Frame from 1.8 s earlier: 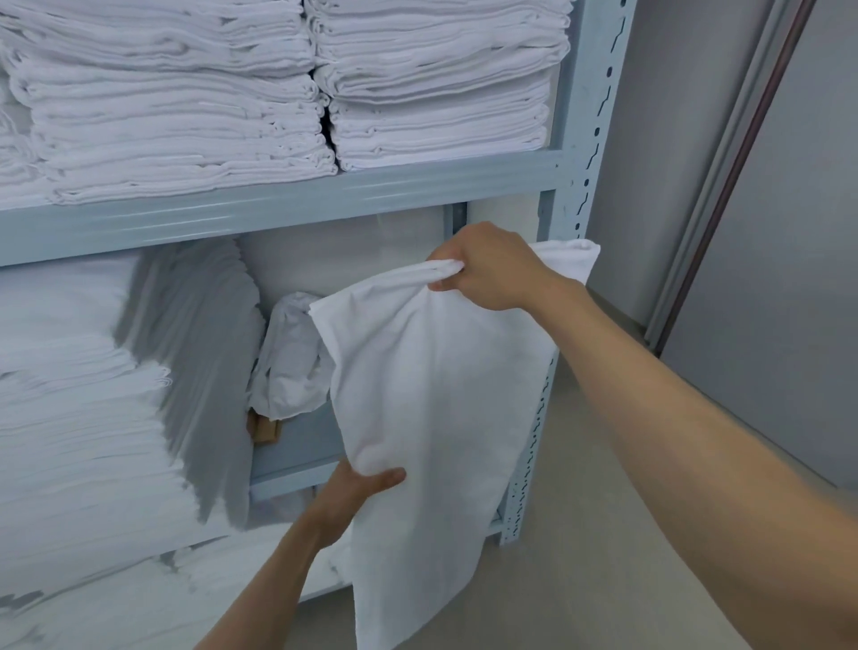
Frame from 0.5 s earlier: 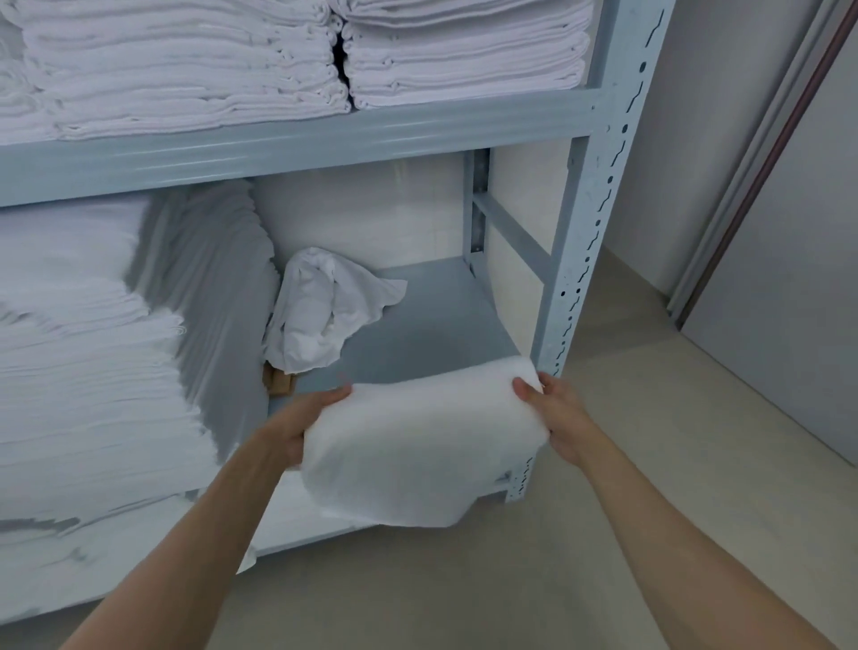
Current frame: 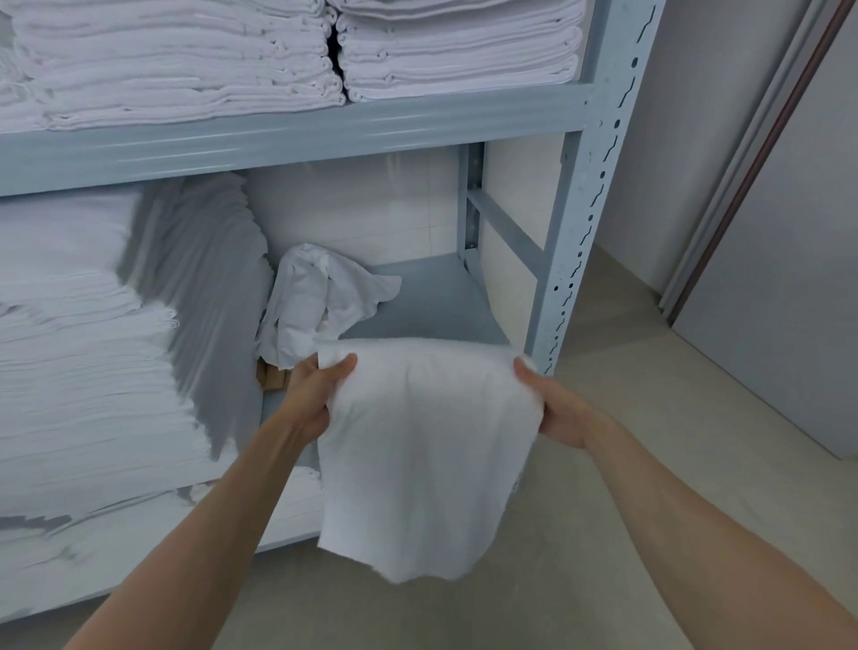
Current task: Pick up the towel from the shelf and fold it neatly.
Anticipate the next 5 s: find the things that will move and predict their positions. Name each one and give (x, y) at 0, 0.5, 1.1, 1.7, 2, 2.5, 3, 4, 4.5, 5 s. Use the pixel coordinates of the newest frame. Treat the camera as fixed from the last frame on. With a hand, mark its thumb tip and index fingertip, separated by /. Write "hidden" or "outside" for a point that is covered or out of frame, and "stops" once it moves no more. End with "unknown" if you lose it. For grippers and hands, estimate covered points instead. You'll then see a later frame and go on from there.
white towel (first): (424, 453) (423, 467) (444, 461) (469, 439) (450, 363) (428, 238) (436, 339) (438, 330) stops
left hand: (355, 363)/(355, 359) (348, 385)/(334, 380) (386, 426)/(374, 411) (406, 389)/(383, 391) (392, 314)/(374, 315) (369, 293)/(380, 273) (404, 369)/(406, 380) (434, 346)/(420, 330) (393, 357)/(390, 347) (333, 359)/(328, 349)
right hand: (513, 359)/(498, 378) (490, 384)/(502, 382) (512, 415)/(516, 393) (533, 376)/(539, 363) (510, 298)/(515, 292) (507, 273)/(496, 253) (493, 351)/(498, 343) (450, 340)/(455, 328) (397, 340)/(401, 331) (334, 317)/(342, 302)

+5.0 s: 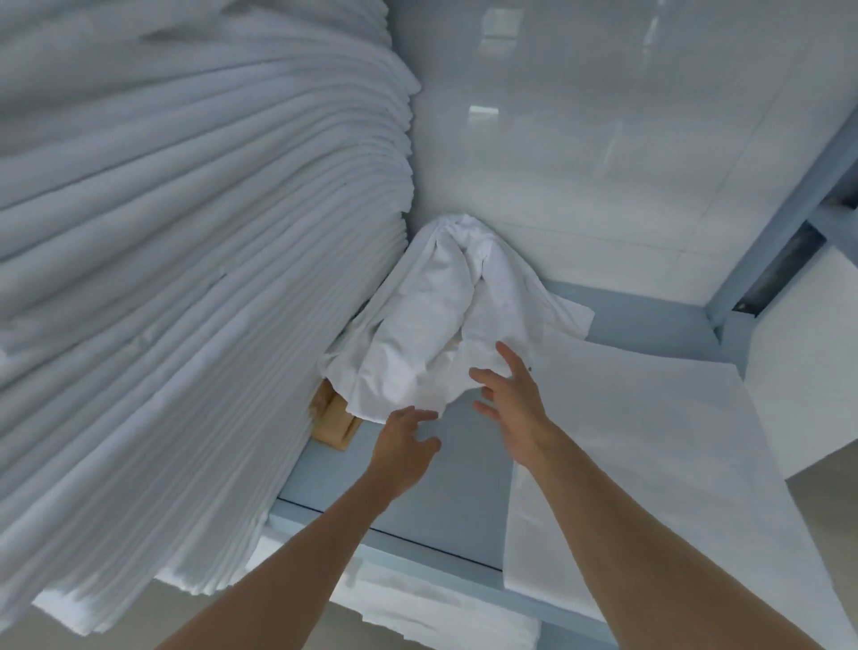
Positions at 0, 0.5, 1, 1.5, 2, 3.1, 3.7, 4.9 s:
white towel (second): (449, 315) (426, 301) (616, 370) (627, 451) (579, 425) (800, 369) hidden hidden
left hand: (437, 440)/(436, 413) (415, 390)/(418, 394) (490, 372)/(489, 411) (628, 649)/(633, 513) (538, 515)/(575, 452) (640, 282)/(689, 292) unknown
right hand: (468, 370)/(492, 342) (549, 255)/(557, 250) (698, 445)/(736, 427) outside (681, 609)/(681, 604) outside unknown

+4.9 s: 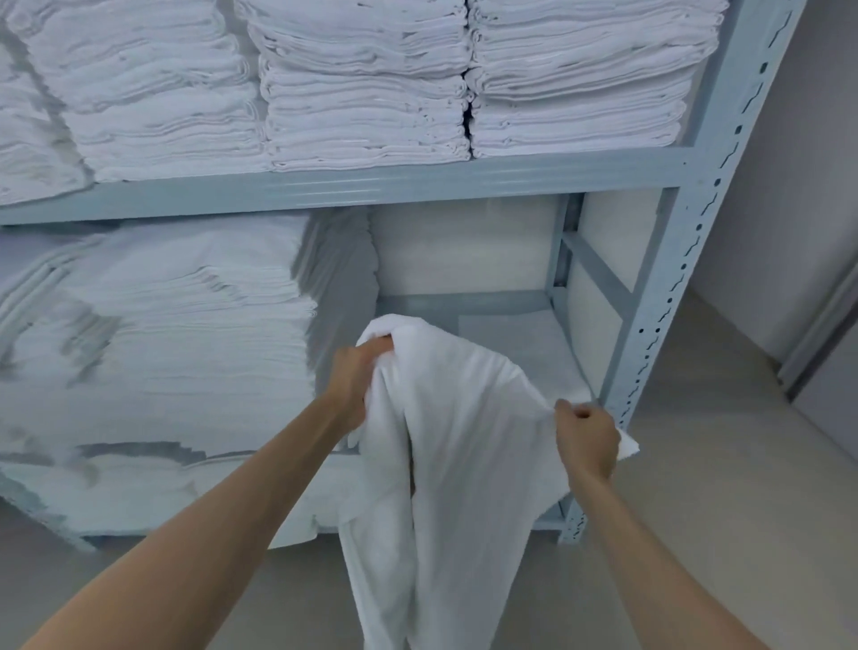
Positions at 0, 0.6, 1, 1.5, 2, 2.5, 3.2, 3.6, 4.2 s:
white towel (second): (449, 469) (414, 466) (487, 452) (509, 468) (526, 497) (577, 534) (597, 521) (602, 547) (606, 603)
left hand: (399, 338)/(401, 342) (394, 316)/(397, 322) (370, 318)/(345, 338) (372, 350)/(366, 342) (428, 374)/(418, 392) (521, 408)/(510, 411) (595, 399)/(578, 420) (616, 423)/(592, 443) (564, 510)/(579, 507)
right hand: (562, 400)/(558, 420) (503, 446)/(497, 467) (622, 374)/(617, 379) (672, 367)/(665, 377) (664, 414)/(668, 411) (581, 447)/(584, 449) (608, 434)/(595, 442) (616, 446)/(595, 443) (596, 508)/(573, 510)

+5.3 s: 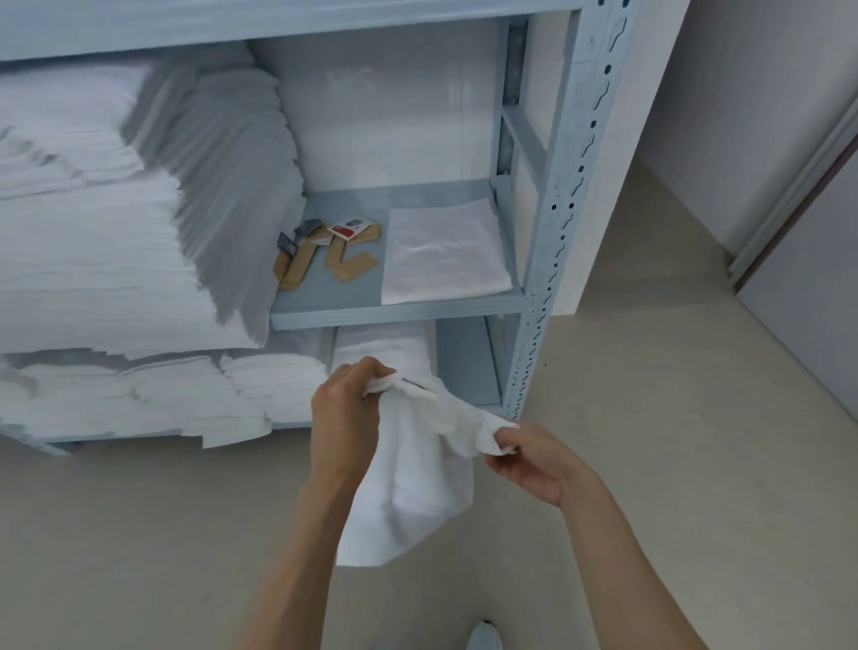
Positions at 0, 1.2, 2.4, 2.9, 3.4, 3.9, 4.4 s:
white towel (second): (409, 462) (399, 428) (432, 278) (406, 442) (403, 432) (419, 427) (442, 448)
left hand: (366, 392)/(384, 382) (391, 321)/(400, 311) (399, 319)/(393, 345) (411, 295)/(397, 321) (345, 349)/(346, 360) (338, 343)/(334, 351) (378, 411)/(375, 373)
right hand: (490, 448)/(471, 426) (397, 356)/(405, 299) (400, 117)/(389, 33) (480, 394)/(475, 421) (488, 391)/(472, 398) (508, 358)/(520, 357) (505, 427)/(507, 364)

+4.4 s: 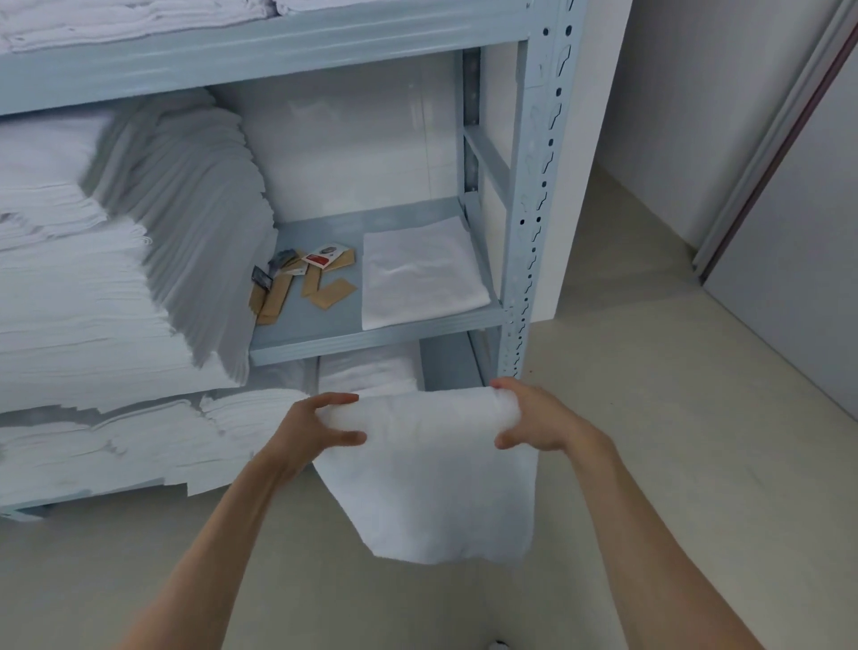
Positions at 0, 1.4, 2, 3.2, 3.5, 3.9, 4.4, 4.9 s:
white towel (second): (436, 472) (400, 245) (415, 266) (419, 277) stops
left hand: (366, 444)/(360, 405) (325, 172)/(314, 171) (373, 313)/(378, 302) (409, 230)/(408, 222) (404, 247)/(394, 240) (389, 262)/(379, 251) (307, 319)/(313, 313) (291, 317)/(296, 312)
right hand: (495, 445)/(491, 381) (439, 152)/(449, 137) (476, 295)/(474, 287) (413, 238)/(414, 226) (433, 237)/(443, 226) (438, 239)/(445, 232) (363, 280)/(356, 274) (321, 297)/(319, 299)

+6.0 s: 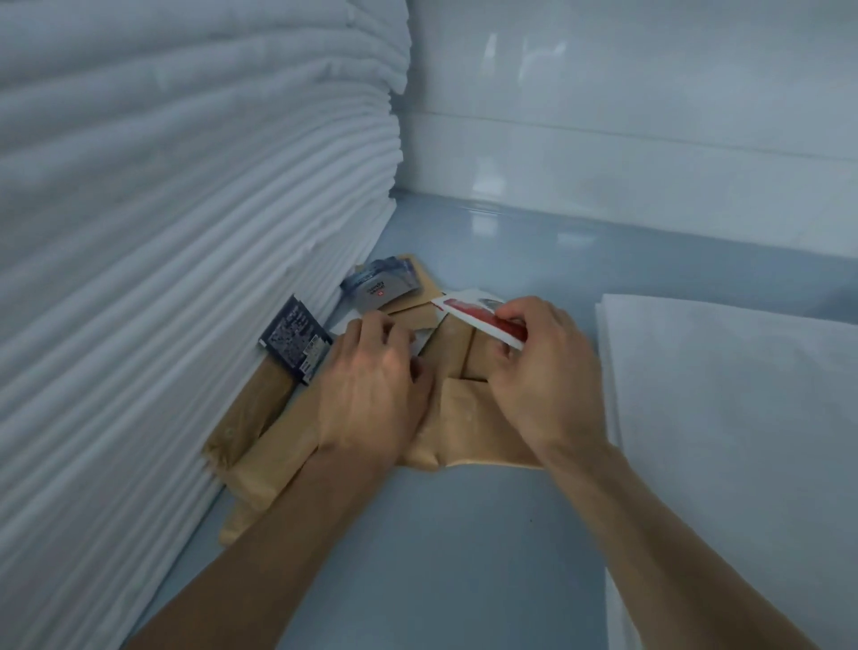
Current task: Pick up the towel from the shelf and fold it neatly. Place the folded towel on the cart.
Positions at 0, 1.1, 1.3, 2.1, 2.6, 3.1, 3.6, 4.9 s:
white towel (second): (744, 462) outside outside hidden hidden hidden hidden hidden
white and red sachet: (480, 316) (524, 338) (524, 338) (524, 338) (524, 338) (524, 338) (524, 338) hidden
long brown paper packet: (284, 449) (310, 434) (310, 434) (310, 434) (310, 434) (310, 434) (310, 434) hidden
left hand: (412, 378)/(402, 361) outside/(612, 593) outside unknown
right hand: (500, 344)/(499, 313) outside outside unknown

